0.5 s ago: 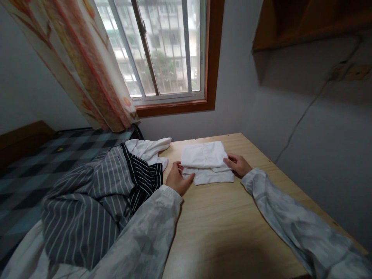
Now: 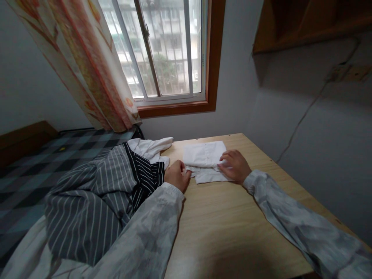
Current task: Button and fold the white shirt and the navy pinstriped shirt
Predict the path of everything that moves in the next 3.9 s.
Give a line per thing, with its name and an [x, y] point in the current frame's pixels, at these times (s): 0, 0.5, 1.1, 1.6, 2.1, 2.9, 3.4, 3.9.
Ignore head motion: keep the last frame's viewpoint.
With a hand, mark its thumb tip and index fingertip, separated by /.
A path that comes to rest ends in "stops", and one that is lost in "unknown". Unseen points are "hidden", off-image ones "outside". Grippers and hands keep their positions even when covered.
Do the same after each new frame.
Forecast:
left hand: [187, 170]/[185, 168] [199, 172]/[197, 175] [202, 183]/[198, 184] [199, 179]/[195, 173] [191, 177]/[194, 176] [192, 172]/[185, 168] unknown
right hand: [218, 165]/[219, 161] [202, 172]/[200, 169] [209, 173]/[205, 172] [208, 171]/[204, 170] [208, 172]/[206, 172] [211, 170]/[203, 163] [212, 172]/[202, 168] [220, 179]/[211, 164]

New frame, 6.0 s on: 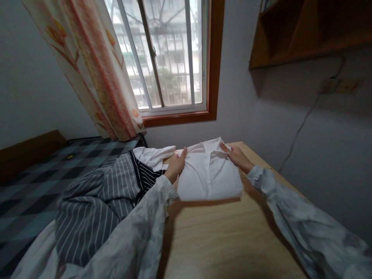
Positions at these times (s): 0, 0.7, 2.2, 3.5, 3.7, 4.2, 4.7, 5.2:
white collared shirt: [208, 174] [207, 179] [211, 180] stops
left hand: [188, 148]/[186, 158] [188, 170]/[185, 171] [204, 174]/[201, 165] [204, 169]/[205, 170] [205, 167]/[205, 169] [206, 166]/[204, 170] [207, 167]/[205, 168] [204, 169]/[204, 169]
right hand: [220, 144]/[220, 154] [203, 157]/[206, 156] [210, 163]/[211, 163] [207, 166]/[206, 167] stops

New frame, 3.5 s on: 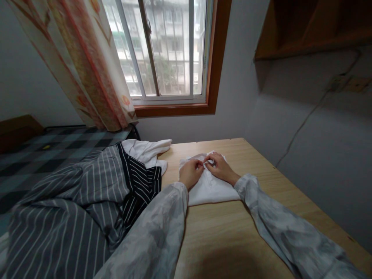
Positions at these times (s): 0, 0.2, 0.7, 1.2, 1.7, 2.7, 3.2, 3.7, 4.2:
right hand: [206, 164]/[205, 164] [205, 163]/[205, 162] [204, 163]/[203, 163] [204, 163]/[203, 163] [204, 164]/[203, 164] [206, 165]/[204, 165] [206, 166]/[207, 165] [207, 163]/[207, 160] [211, 159]/[212, 156]

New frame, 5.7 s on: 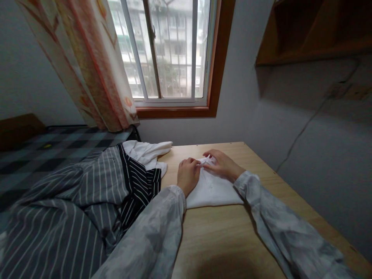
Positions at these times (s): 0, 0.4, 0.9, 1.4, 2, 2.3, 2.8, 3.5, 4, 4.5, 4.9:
white collared shirt: [211, 184] [208, 185] [209, 183] [209, 181] [208, 182] [210, 182] [209, 182] [213, 182] [208, 182] [207, 182] [214, 177]
left hand: [199, 167]/[201, 165] [191, 162]/[188, 158] [192, 163]/[188, 159] [190, 162]/[187, 161] [185, 160]/[184, 160] [186, 160]/[185, 160] [184, 160]/[184, 162] [207, 177]/[205, 163] [186, 180]/[179, 169] [201, 204]/[194, 179] [193, 196]/[195, 182]
right hand: [205, 166]/[204, 159] [207, 168]/[204, 169] [216, 157]/[214, 156] [222, 152]/[221, 154] [225, 164]/[228, 168] [227, 161]/[230, 167] [225, 159]/[227, 166] [215, 174]/[213, 159] [225, 176]/[225, 163] [220, 207]/[216, 179] [231, 194]/[225, 177]

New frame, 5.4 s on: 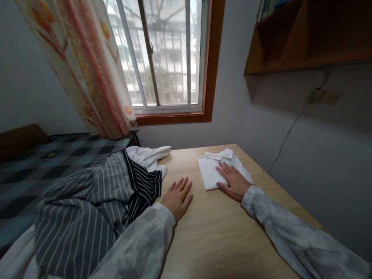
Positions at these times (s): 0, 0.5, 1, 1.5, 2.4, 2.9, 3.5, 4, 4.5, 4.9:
white collared shirt: [221, 169] [232, 158] [231, 163] stops
navy pinstriped shirt: [96, 211] [96, 211] [96, 211] [96, 211] [117, 219] [129, 181] [150, 208] [166, 209] [168, 209] [164, 207]
left hand: [191, 196]/[192, 183] [191, 197]/[193, 183] [193, 199]/[194, 184] [194, 200]/[194, 186] [98, 190]/[96, 192] [171, 179]/[170, 180] [150, 178]/[134, 188] [170, 177]/[165, 179] [180, 172]/[179, 173] [160, 171]/[160, 171]
right hand: [219, 184]/[216, 168] [228, 168]/[226, 159] [222, 176]/[217, 165] [213, 187]/[206, 177] [213, 187]/[206, 178] [207, 187]/[202, 175] [181, 177]/[181, 169] [188, 188]/[194, 193] [180, 174]/[171, 164] [177, 174]/[175, 173]

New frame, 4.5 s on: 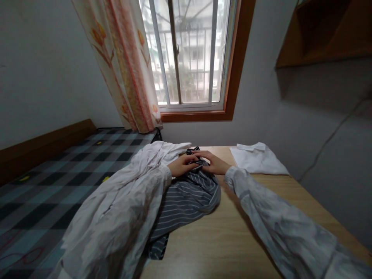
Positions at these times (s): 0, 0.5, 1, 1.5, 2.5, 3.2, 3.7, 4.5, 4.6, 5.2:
navy pinstriped shirt: [189, 196] [185, 194] [185, 189] [187, 183] [211, 170] [213, 185] [217, 186] [220, 187] [220, 188] [218, 191]
left hand: [200, 165]/[199, 166] [183, 162]/[182, 163] [167, 154]/[169, 152] [154, 149]/[155, 147] [146, 141]/[141, 149] [177, 158]/[176, 160] [188, 163]/[190, 163] [198, 161]/[197, 163] [198, 162]/[197, 164] [200, 167]/[196, 154]
right hand: [199, 168]/[192, 157] [197, 167]/[195, 166] [208, 170]/[211, 167] [221, 160]/[223, 161] [258, 123]/[263, 114] [251, 149]/[251, 149] [247, 158]/[248, 151] [243, 154]/[246, 153] [241, 152]/[245, 154] [215, 163]/[217, 160]

